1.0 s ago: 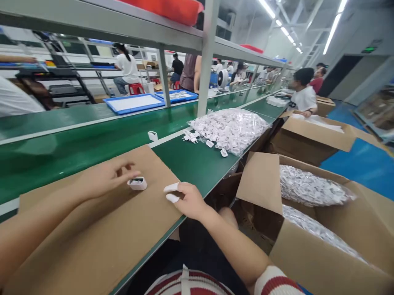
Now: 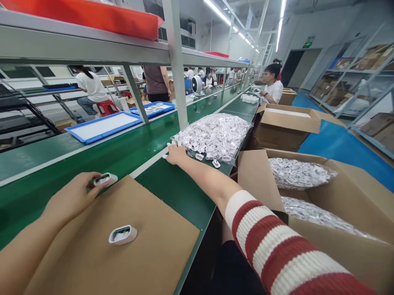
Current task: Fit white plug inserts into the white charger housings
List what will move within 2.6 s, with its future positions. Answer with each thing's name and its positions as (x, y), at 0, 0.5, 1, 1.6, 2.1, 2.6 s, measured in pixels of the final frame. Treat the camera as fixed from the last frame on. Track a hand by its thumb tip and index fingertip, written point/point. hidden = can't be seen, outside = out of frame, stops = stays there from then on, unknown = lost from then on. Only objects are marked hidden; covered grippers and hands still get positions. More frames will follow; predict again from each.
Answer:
white charger housing: (122, 235) (122, 235) (129, 239) (134, 241) (128, 252) (128, 254)
white charger housing: (105, 181) (77, 269) stops
white plug insert: hidden (167, 176) (170, 229) (145, 243) (118, 263) (124, 253)
right hand: (165, 157)/(168, 148) (172, 174)/(164, 170) (170, 209)/(166, 206) (152, 229)/(153, 213) (140, 236)/(125, 239) (147, 232)/(129, 237)

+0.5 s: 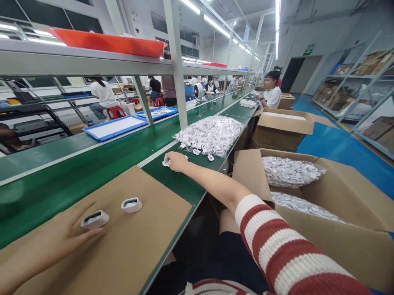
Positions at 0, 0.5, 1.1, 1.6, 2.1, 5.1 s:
white charger housing: (131, 205) (135, 210) (138, 211) (134, 216) (134, 216) outside
white charger housing: hidden hidden hidden (147, 157) (147, 157) (67, 280)
white plug insert: (166, 163) (166, 198) (147, 203) (127, 217) (132, 213) hidden
right hand: (171, 164)/(164, 161) (168, 190)/(164, 189) (153, 202)/(154, 192) (143, 207)/(132, 208) (149, 205)/(134, 208) (161, 180)/(163, 174)

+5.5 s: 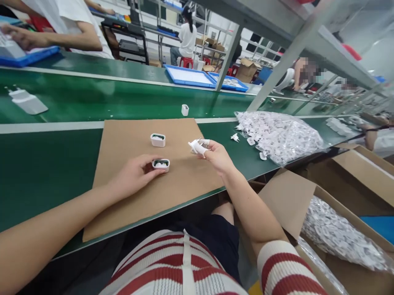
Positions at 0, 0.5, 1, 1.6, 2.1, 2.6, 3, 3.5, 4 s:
white charger housing: (161, 165) (150, 167) (149, 167) (152, 167) (113, 106) (108, 107) (102, 107) (86, 108) (86, 108)
white charger housing: (185, 110) (185, 110) (185, 110) (185, 110) (185, 110) (185, 110) (130, 97) (174, 159) (186, 160)
white plug insert: (195, 147) (172, 160) (159, 164) (160, 164) (106, 101) (101, 100) (96, 99) (85, 98) (85, 98)
white plug insert: hidden (211, 150) (211, 150) (211, 150) (214, 148) (224, 142) (226, 143) (213, 152) (196, 169)
left hand: (167, 170)/(165, 162) (166, 173)/(165, 165) (167, 172)/(166, 164) (165, 172)/(157, 175) (122, 111)/(111, 112) unknown
right hand: (193, 149)/(195, 144) (172, 159)/(174, 155) (172, 164)/(162, 160) (170, 169)/(158, 166) (212, 151)/(213, 143) (219, 149)/(216, 139) (216, 144)/(219, 136) (212, 156)/(209, 144) (198, 170)/(193, 165)

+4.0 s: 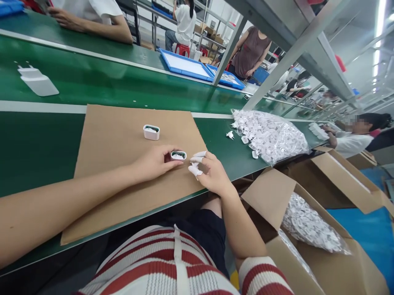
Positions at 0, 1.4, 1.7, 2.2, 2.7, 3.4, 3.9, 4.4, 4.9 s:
white charger housing: (151, 132) (151, 132) (151, 132) (151, 132) (151, 132) (174, 150) (172, 151) (172, 150) (169, 150)
white charger housing: (179, 156) (180, 160) (186, 162) (112, 80) (85, 80) outside stops
white plug insert: (195, 166) (182, 156) (191, 159) (106, 74) (88, 73) (26, 70) stops
white plug insert: (230, 134) (230, 134) (230, 134) (226, 138) (221, 141) (191, 152) (192, 155) (188, 156) (172, 147)
left hand: (184, 162)/(183, 154) (183, 163)/(173, 164) (181, 163)/(170, 163) (122, 88)/(107, 89) (134, 96)/(122, 83) (178, 156)/(176, 147) stops
right hand: (194, 166)/(189, 161) (190, 165)/(180, 156) (187, 156)/(182, 143) (221, 138)/(224, 130) (219, 142)/(224, 134) (191, 155)/(193, 145) (193, 157)/(190, 151) (187, 155)/(192, 142) (182, 148)/(171, 142)

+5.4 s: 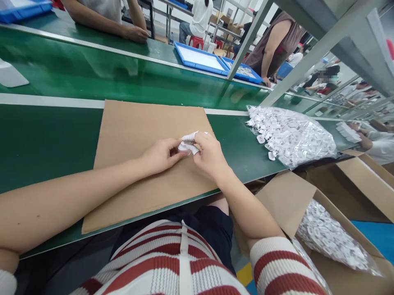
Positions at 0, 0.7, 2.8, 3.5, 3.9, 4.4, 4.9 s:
white charger housing: (184, 148) (189, 142) (193, 52) (193, 52) hidden hidden hidden
white plug insert: (185, 145) (186, 143) (137, 62) hidden hidden hidden hidden
left hand: (189, 153)/(186, 152) (188, 152)/(188, 139) (197, 100)/(193, 80) (204, 135)/(203, 124) (204, 135)/(203, 124) (205, 135)/(203, 125) (208, 147)/(204, 136)
right hand: (196, 148)/(184, 145) (197, 148)/(187, 143) (196, 160)/(197, 158) (200, 162)/(199, 157) (202, 162)/(198, 161) (202, 163)/(199, 159) (204, 177)/(202, 171)

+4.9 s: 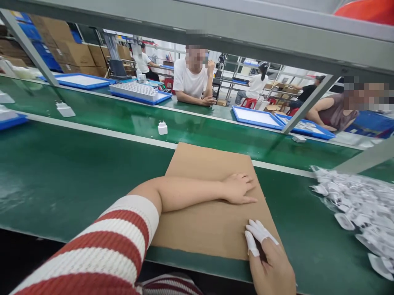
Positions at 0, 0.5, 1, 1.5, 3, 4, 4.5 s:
left hand: (260, 202)/(255, 186) (257, 195)/(257, 181) (257, 195)/(256, 180) (256, 194)/(255, 181) (257, 189)/(256, 180) stops
right hand: (251, 240)/(249, 230) (256, 228)/(249, 220) (253, 228)/(248, 222) (254, 228)/(248, 219) (256, 223)/(250, 218) stops

